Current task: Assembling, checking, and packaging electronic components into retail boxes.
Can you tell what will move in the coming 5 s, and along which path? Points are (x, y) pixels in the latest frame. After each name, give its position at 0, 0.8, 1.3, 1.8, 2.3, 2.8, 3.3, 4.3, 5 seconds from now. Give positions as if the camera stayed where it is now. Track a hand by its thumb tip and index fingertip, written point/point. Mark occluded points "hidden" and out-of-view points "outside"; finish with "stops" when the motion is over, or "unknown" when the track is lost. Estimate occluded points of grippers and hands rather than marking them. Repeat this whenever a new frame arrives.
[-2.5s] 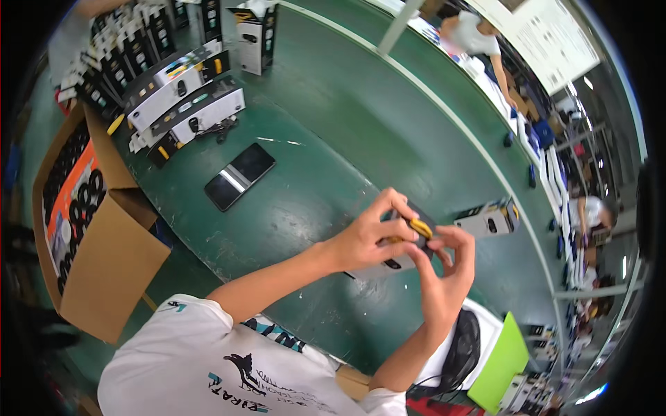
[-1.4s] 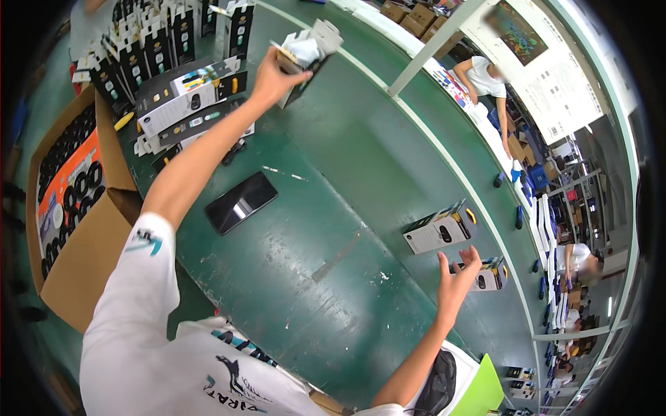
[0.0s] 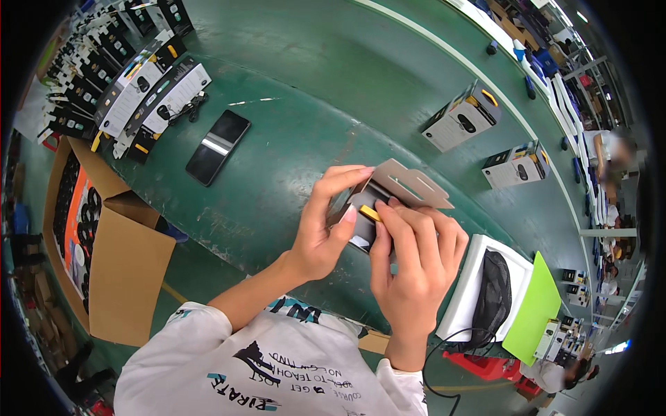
retail box with yellow handle: (377, 213) (396, 210) (391, 188) (390, 200) (392, 197) (391, 179) (390, 185) (437, 93) (476, 114)
retail box with yellow handle: (174, 16) (174, 16) (174, 16) (174, 16) (174, 16) (174, 16) (174, 16) (201, 13) (315, 95)
left hand: (355, 213)/(359, 168) (384, 219)/(393, 180) (379, 191)/(381, 159) (372, 235)/(379, 211) (367, 222)/(380, 209) (397, 153)/(404, 140) (404, 149)/(409, 138) (213, 5)/(169, 24) (357, 126)/(322, 72)
right hand: (382, 228)/(388, 208) (415, 236)/(420, 200) (411, 214)/(425, 183) (380, 229)/(393, 215) (378, 234)/(385, 224) (410, 170)/(413, 151) (420, 161)/(431, 160) (444, 95)/(461, 81) (365, 198)/(402, 144)

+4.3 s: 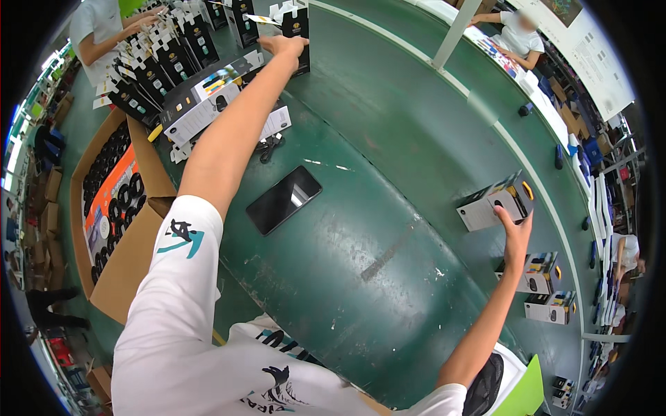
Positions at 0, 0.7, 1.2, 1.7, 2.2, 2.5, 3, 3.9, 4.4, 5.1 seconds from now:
retail box with yellow handle: (494, 203) (522, 243) stops
retail box with yellow handle: (293, 40) (413, 207) (437, 335) (431, 336) (436, 336) (436, 331) (432, 321) (433, 321) (436, 321) (431, 317)
left hand: (309, 39)/(261, 40) (425, 236)/(413, 179) (412, 314)/(404, 273) (411, 343)/(401, 295) (400, 329)/(405, 269) (405, 333)/(414, 276) (406, 327)/(413, 274) (410, 317)/(417, 286) (408, 312)/(419, 283) (403, 313)/(415, 282)
right hand: (500, 207)/(517, 193) (422, 318)/(465, 297) (412, 364)/(428, 352) (399, 361)/(415, 357) (418, 344)/(444, 336) (421, 333)/(448, 322) (422, 326)/(437, 317) (424, 330)/(434, 319) (420, 332)/(464, 318) (417, 327)/(456, 313)

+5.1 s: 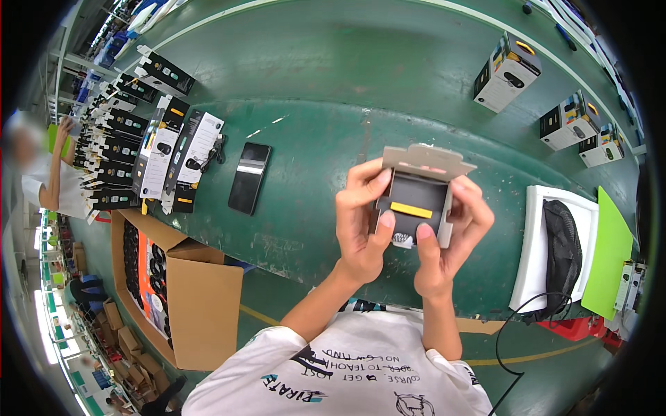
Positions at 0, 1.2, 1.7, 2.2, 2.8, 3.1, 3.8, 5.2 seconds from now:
retail box with yellow handle: (414, 206) (402, 205) (412, 179) (416, 182) (415, 187) (410, 187) (412, 187) (407, 154)
left hand: (391, 219)/(378, 177) (376, 224)/(385, 177) (398, 206)/(407, 164) (391, 203)/(383, 156) (391, 200)/(375, 170) (380, 213)/(379, 189) (393, 218)/(402, 198) (401, 149)/(402, 125)
right hand: (420, 228)/(460, 185) (418, 229)/(411, 195) (434, 208)/(457, 194) (449, 209)/(448, 171) (450, 205)/(468, 166) (454, 217)/(423, 213) (412, 224)/(421, 206) (421, 154)/(425, 140)

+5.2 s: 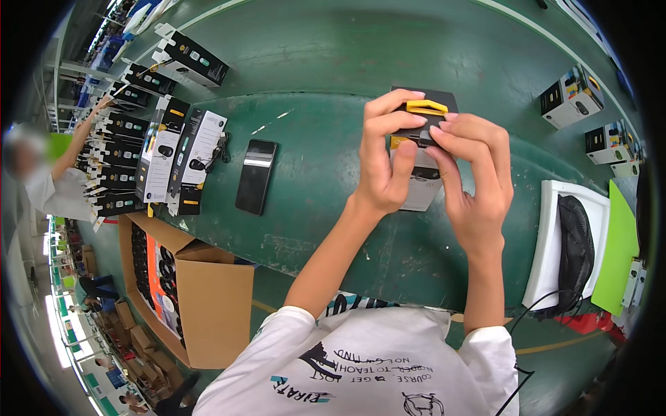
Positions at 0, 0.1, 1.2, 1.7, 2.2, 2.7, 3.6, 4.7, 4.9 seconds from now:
retail box with yellow handle: (421, 149) (421, 149) (403, 149) (407, 148) (412, 147) (428, 155) (490, 41) (404, 82) (404, 82)
retail box with yellow handle: (193, 57) (193, 57) (193, 57) (193, 57) (193, 57) (193, 57) (193, 57) (213, 280) (215, 296)
left hand: (415, 143)/(415, 117) (417, 146)/(418, 121) (424, 136)/(423, 114) (430, 135)/(422, 118) (429, 145)/(420, 126) (428, 188)/(420, 164) (232, 73)/(207, 85) (413, 232)/(342, 176) (359, 236)/(343, 163)
right hand: (436, 149)/(441, 134) (437, 150)/(441, 136) (437, 142)/(439, 138) (441, 135)/(451, 119) (436, 146)/(442, 131) (424, 199)/(492, 124) (498, 65)/(511, 48) (412, 231)/(418, 187) (413, 238)/(402, 197)

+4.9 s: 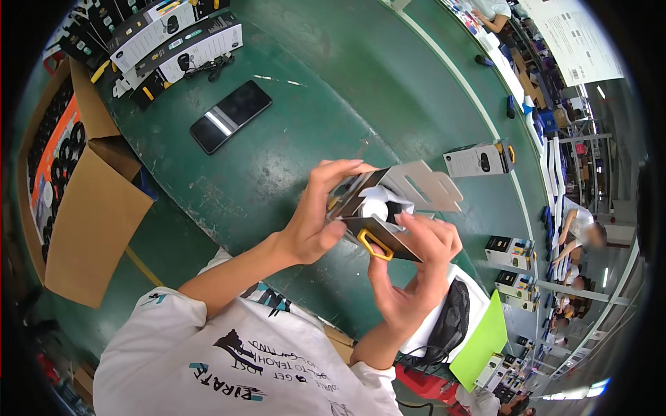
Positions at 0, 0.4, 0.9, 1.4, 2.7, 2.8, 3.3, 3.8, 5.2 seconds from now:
retail box with yellow handle: (379, 213) (390, 212) (414, 222) (440, 229) (453, 221) (440, 211) (412, 202) (413, 200) (453, 211)
left hand: (343, 224)/(350, 160) (359, 225)/(367, 172) (367, 232)/(388, 204) (395, 228)/(402, 198) (385, 236)/(398, 213) (401, 224)/(405, 193) (422, 184)/(425, 169) (422, 206)/(424, 182) (402, 224)/(407, 202)
right hand: (376, 246)/(407, 212) (390, 223)/(429, 209) (412, 248)/(422, 224) (412, 247)/(413, 223) (387, 238)/(406, 243) (401, 228)/(416, 223) (425, 196)/(437, 191) (431, 203)/(445, 199) (405, 222)/(416, 217)

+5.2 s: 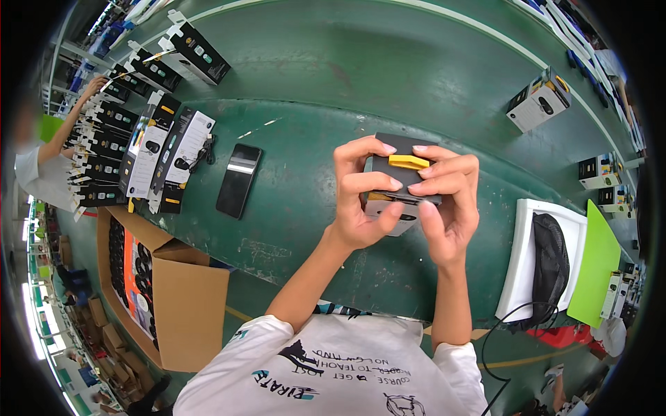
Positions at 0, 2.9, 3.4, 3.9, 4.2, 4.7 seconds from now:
retail box with yellow handle: (401, 182) (455, 49) stops
retail box with yellow handle: (196, 52) (196, 52) (220, 57) (321, 126) (357, 172) (388, 178)
left hand: (407, 204)/(394, 181) (260, 50)/(232, 68) (237, 40)/(196, 49) (354, 159)/(293, 111) (398, 208)/(338, 171) (378, 217)/(331, 147)

